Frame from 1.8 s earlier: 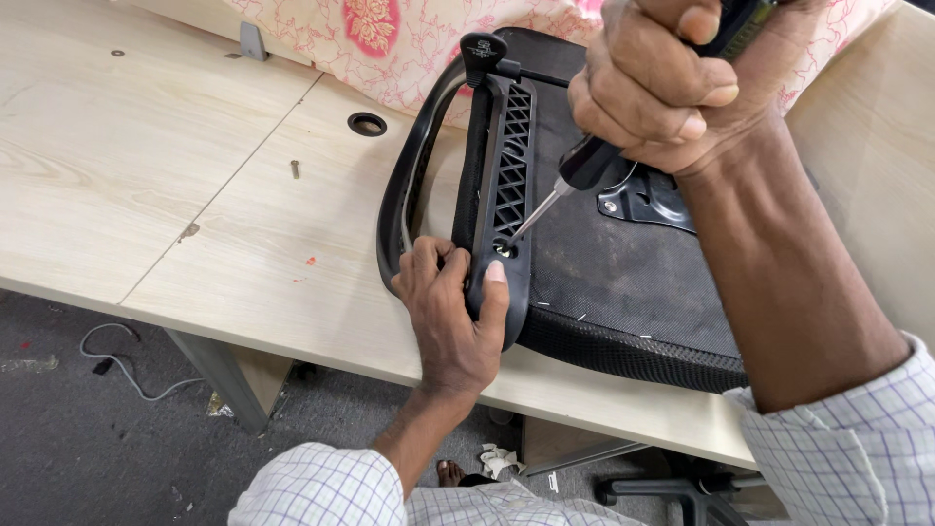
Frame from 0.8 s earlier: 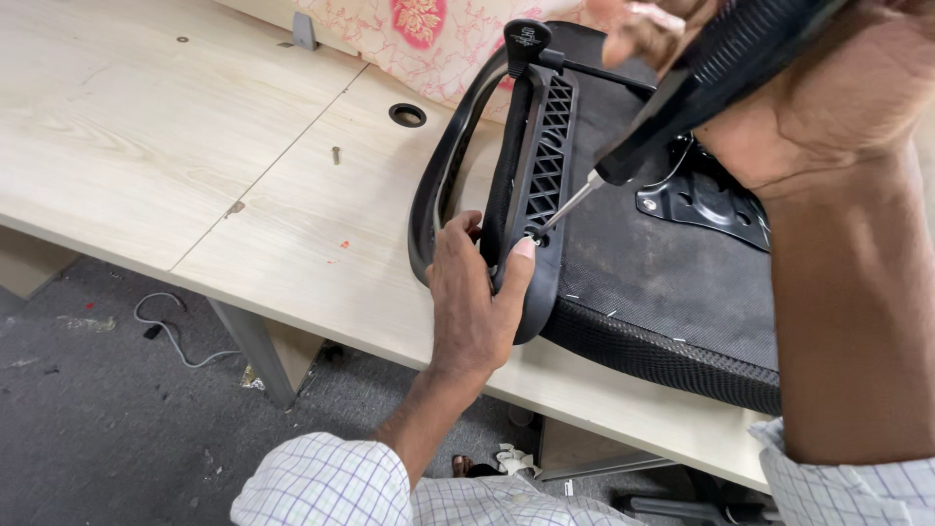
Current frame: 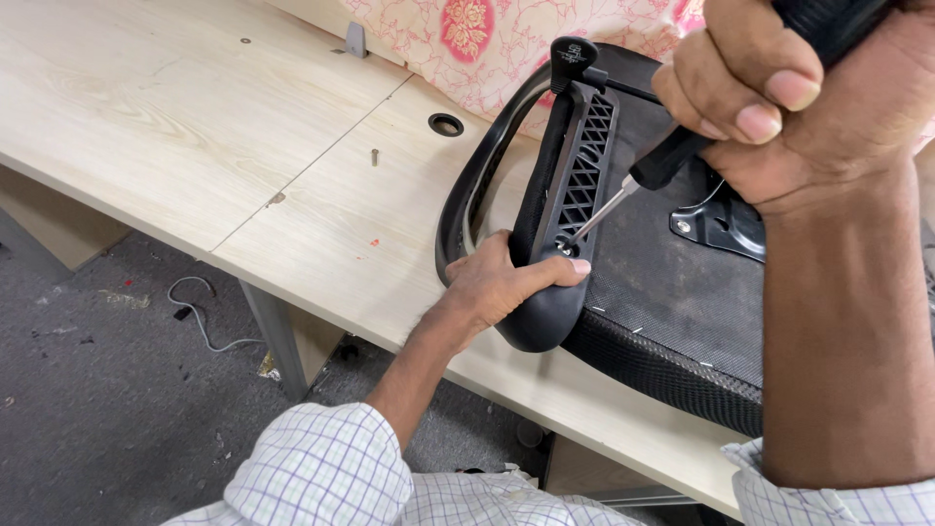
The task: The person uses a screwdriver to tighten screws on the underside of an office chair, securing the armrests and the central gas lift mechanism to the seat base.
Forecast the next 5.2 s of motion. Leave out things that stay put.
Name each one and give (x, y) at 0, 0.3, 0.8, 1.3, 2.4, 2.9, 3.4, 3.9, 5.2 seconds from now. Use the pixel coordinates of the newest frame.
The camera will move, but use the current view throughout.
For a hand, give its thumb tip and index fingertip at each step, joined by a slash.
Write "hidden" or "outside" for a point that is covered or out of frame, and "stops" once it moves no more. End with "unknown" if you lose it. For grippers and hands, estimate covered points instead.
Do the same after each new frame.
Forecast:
black-handled screwdriver: (679, 143) (671, 117) (676, 98) (672, 109) (683, 103) (681, 111) (687, 109) (669, 100) (682, 123)
left hand: (576, 274)/(525, 258) (578, 259)/(541, 257) (553, 226)/(539, 262) (548, 225)/(539, 265) (542, 224)/(534, 274) (541, 218)/(533, 270) (541, 225)/(535, 275) (540, 220)/(528, 267) (536, 223)/(527, 264)
right hand: outside/(806, 68) outside/(794, 63) outside/(804, 51) outside/(795, 23) outside/(816, 20) outside/(819, 1) outside/(792, 12) outside outside

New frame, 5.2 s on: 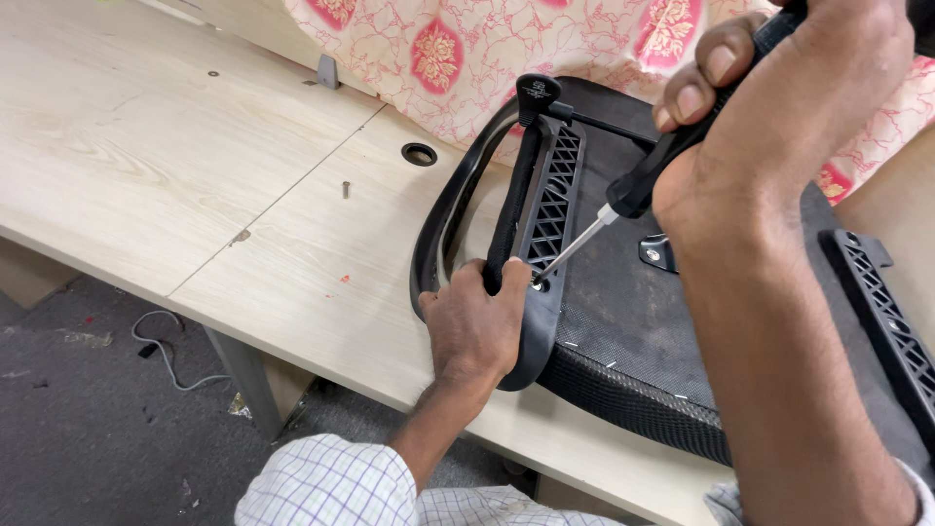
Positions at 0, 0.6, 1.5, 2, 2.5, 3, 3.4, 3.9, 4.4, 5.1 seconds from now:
black-handled screwdriver: (657, 164) (712, 186) (705, 28) (693, 25) (655, 37) (640, 28) (635, 21) (630, 28) (633, 30) (631, 18)
left hand: (518, 261)/(512, 299) (524, 267)/(503, 269) (566, 140)/(549, 171) (572, 135)/(524, 151) (554, 136)/(552, 183) (566, 156)/(552, 193) (566, 155)/(523, 186) (564, 157)/(533, 195) (564, 156)/(541, 196) (560, 156)/(542, 196)
right hand: outside/(767, 42) (754, 110)/(764, 120) outside outside outside/(665, 6) outside/(650, 4) outside (605, 28)/outside (630, 9)/outside outside

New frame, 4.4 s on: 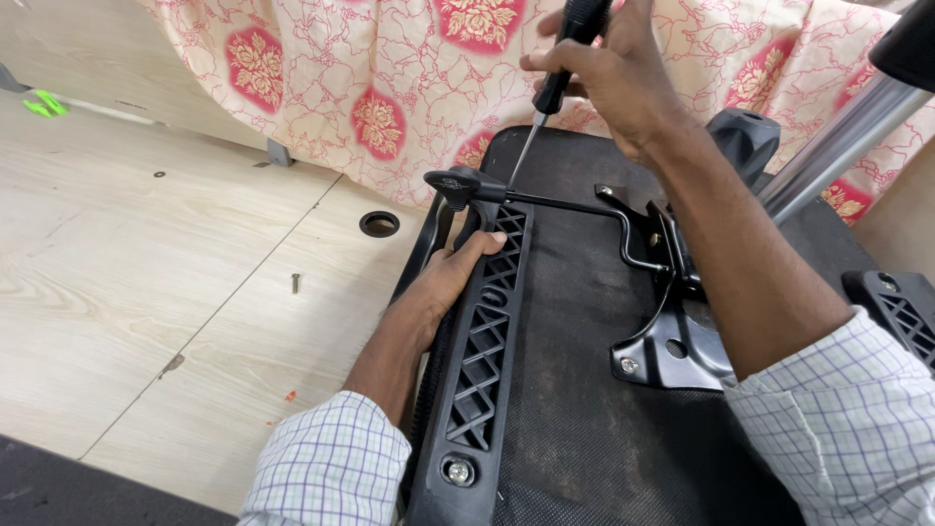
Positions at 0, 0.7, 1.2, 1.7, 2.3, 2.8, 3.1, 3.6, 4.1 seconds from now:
black-handled screwdriver: (555, 80) (546, 72) (559, 79) (533, 70) (552, 80) (590, 83) (618, 95) (588, 223) (574, 227)
left hand: (500, 239)/(493, 273) (497, 237)/(493, 273) (496, 238)/(493, 270) (496, 237)/(500, 268) (497, 239)/(499, 266) (462, 217)/(484, 245) (397, 276)/(388, 280) (348, 306)/(327, 273) (317, 305)/(301, 309)
right hand: (544, 60)/(573, 7) (561, 16)/(560, 8) (544, 26)/(571, 1) (534, 15)/(553, 16) (540, 36)/(579, 28) (603, 14)/outside outside/(701, 31) (653, 136)/(617, 160) (635, 147)/(603, 169)

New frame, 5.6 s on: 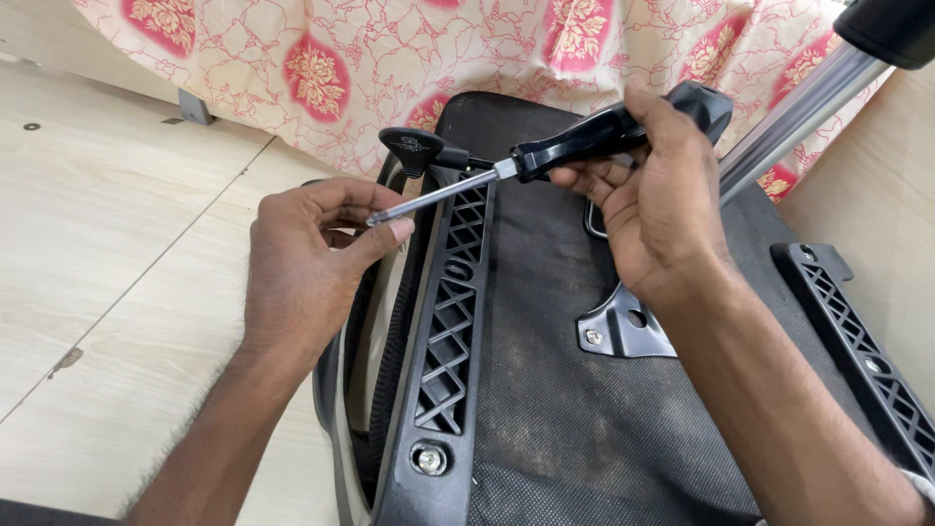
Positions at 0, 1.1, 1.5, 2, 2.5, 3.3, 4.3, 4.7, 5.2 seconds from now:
black-handled screwdriver: (555, 152) (612, 127) (615, 148) (609, 153) (622, 139) (650, 146) (569, 206) (637, 116) (594, 114)
small silver screw: hidden (460, 245) (471, 243) (468, 250) hidden hidden hidden (439, 258) (457, 256)
left hand: (408, 227)/(399, 207) (463, 266)/(460, 240) (463, 259)/(454, 246) (465, 262)/(462, 246) (476, 266)/(473, 251) (476, 269)/(454, 261) (466, 267)/(455, 261) (470, 262)/(457, 252) (472, 273)/(456, 267)
right hand: (640, 86)/(617, 114) (743, 47)/(702, 85) (733, 94)/(694, 117) (730, 119)/(669, 154) (749, 119)/(690, 141) (744, 91)/(703, 110) (595, 179)/(587, 190) (665, 79)/(711, 44) (606, 86)/(651, 12)

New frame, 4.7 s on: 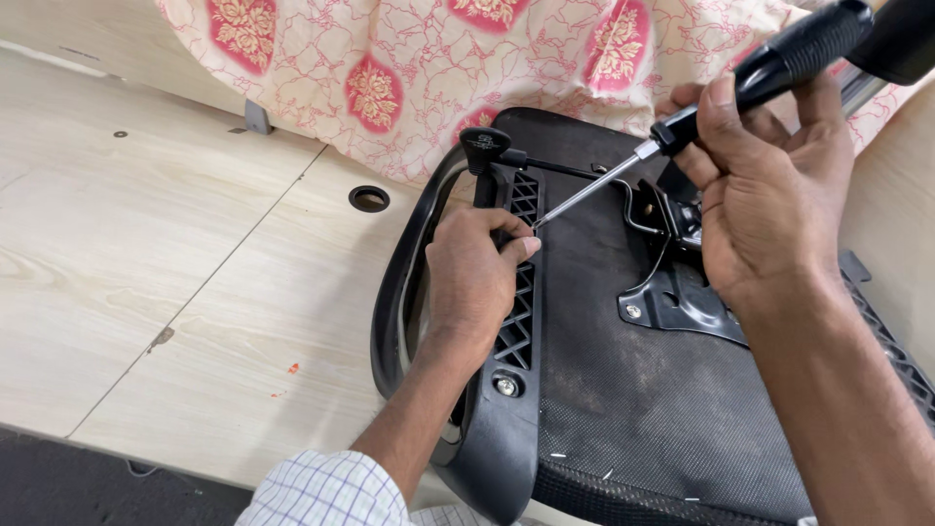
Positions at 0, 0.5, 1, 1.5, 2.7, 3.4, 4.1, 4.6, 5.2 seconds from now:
black-handled screwdriver: (694, 120) (662, 117) (653, 125) (648, 123) (622, 130) (604, 132) (602, 141) (604, 134) (620, 132)
right hand: (720, 91)/(753, 65) (676, 95)/(708, 41) (660, 112)/(693, 57) (647, 117)/(673, 63) (578, 138)/(631, 81) (555, 189)/(579, 128) (538, 187)/(570, 152) (541, 181)/(583, 144) (568, 195)/(588, 130)

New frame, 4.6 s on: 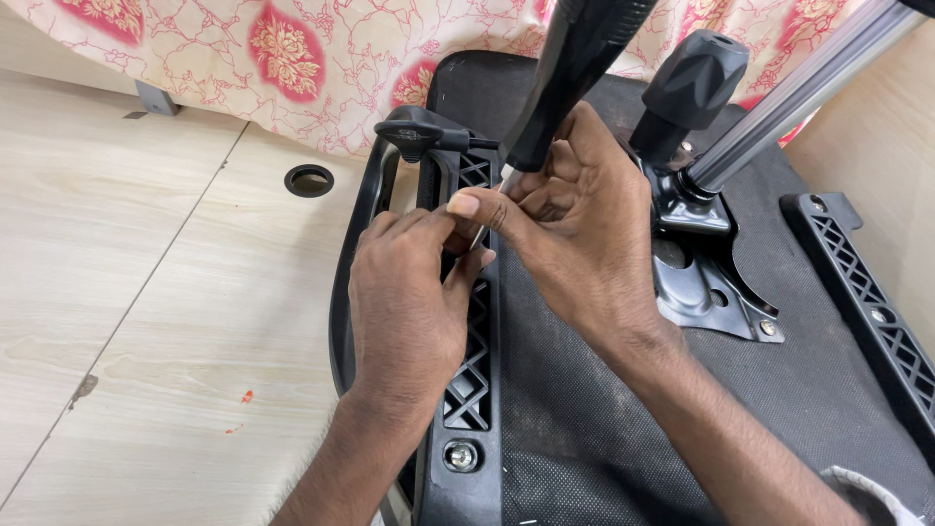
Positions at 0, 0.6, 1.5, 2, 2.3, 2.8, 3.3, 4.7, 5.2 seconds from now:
black-handled screwdriver: (538, 124) (560, 118) (568, 129) (568, 120) (550, 107) (543, 121) (552, 117) (530, 118) (538, 115)
left hand: (492, 253)/(472, 240) (487, 254)/(484, 242) (484, 260)/(476, 241) (482, 260)/(479, 240) (480, 263)/(477, 240) (501, 256)/(473, 237) (499, 253)/(479, 247) (496, 218)/(499, 203) (519, 244)/(493, 226)
right hand: (464, 193)/(514, 139) (502, 205)/(519, 117) (485, 205)/(525, 142) (512, 169)/(526, 89) (534, 130)/(527, 71) (493, 156)/(530, 96) (539, 140)/(554, 28) (515, 146)/(550, 53) (478, 141)/(552, 96)

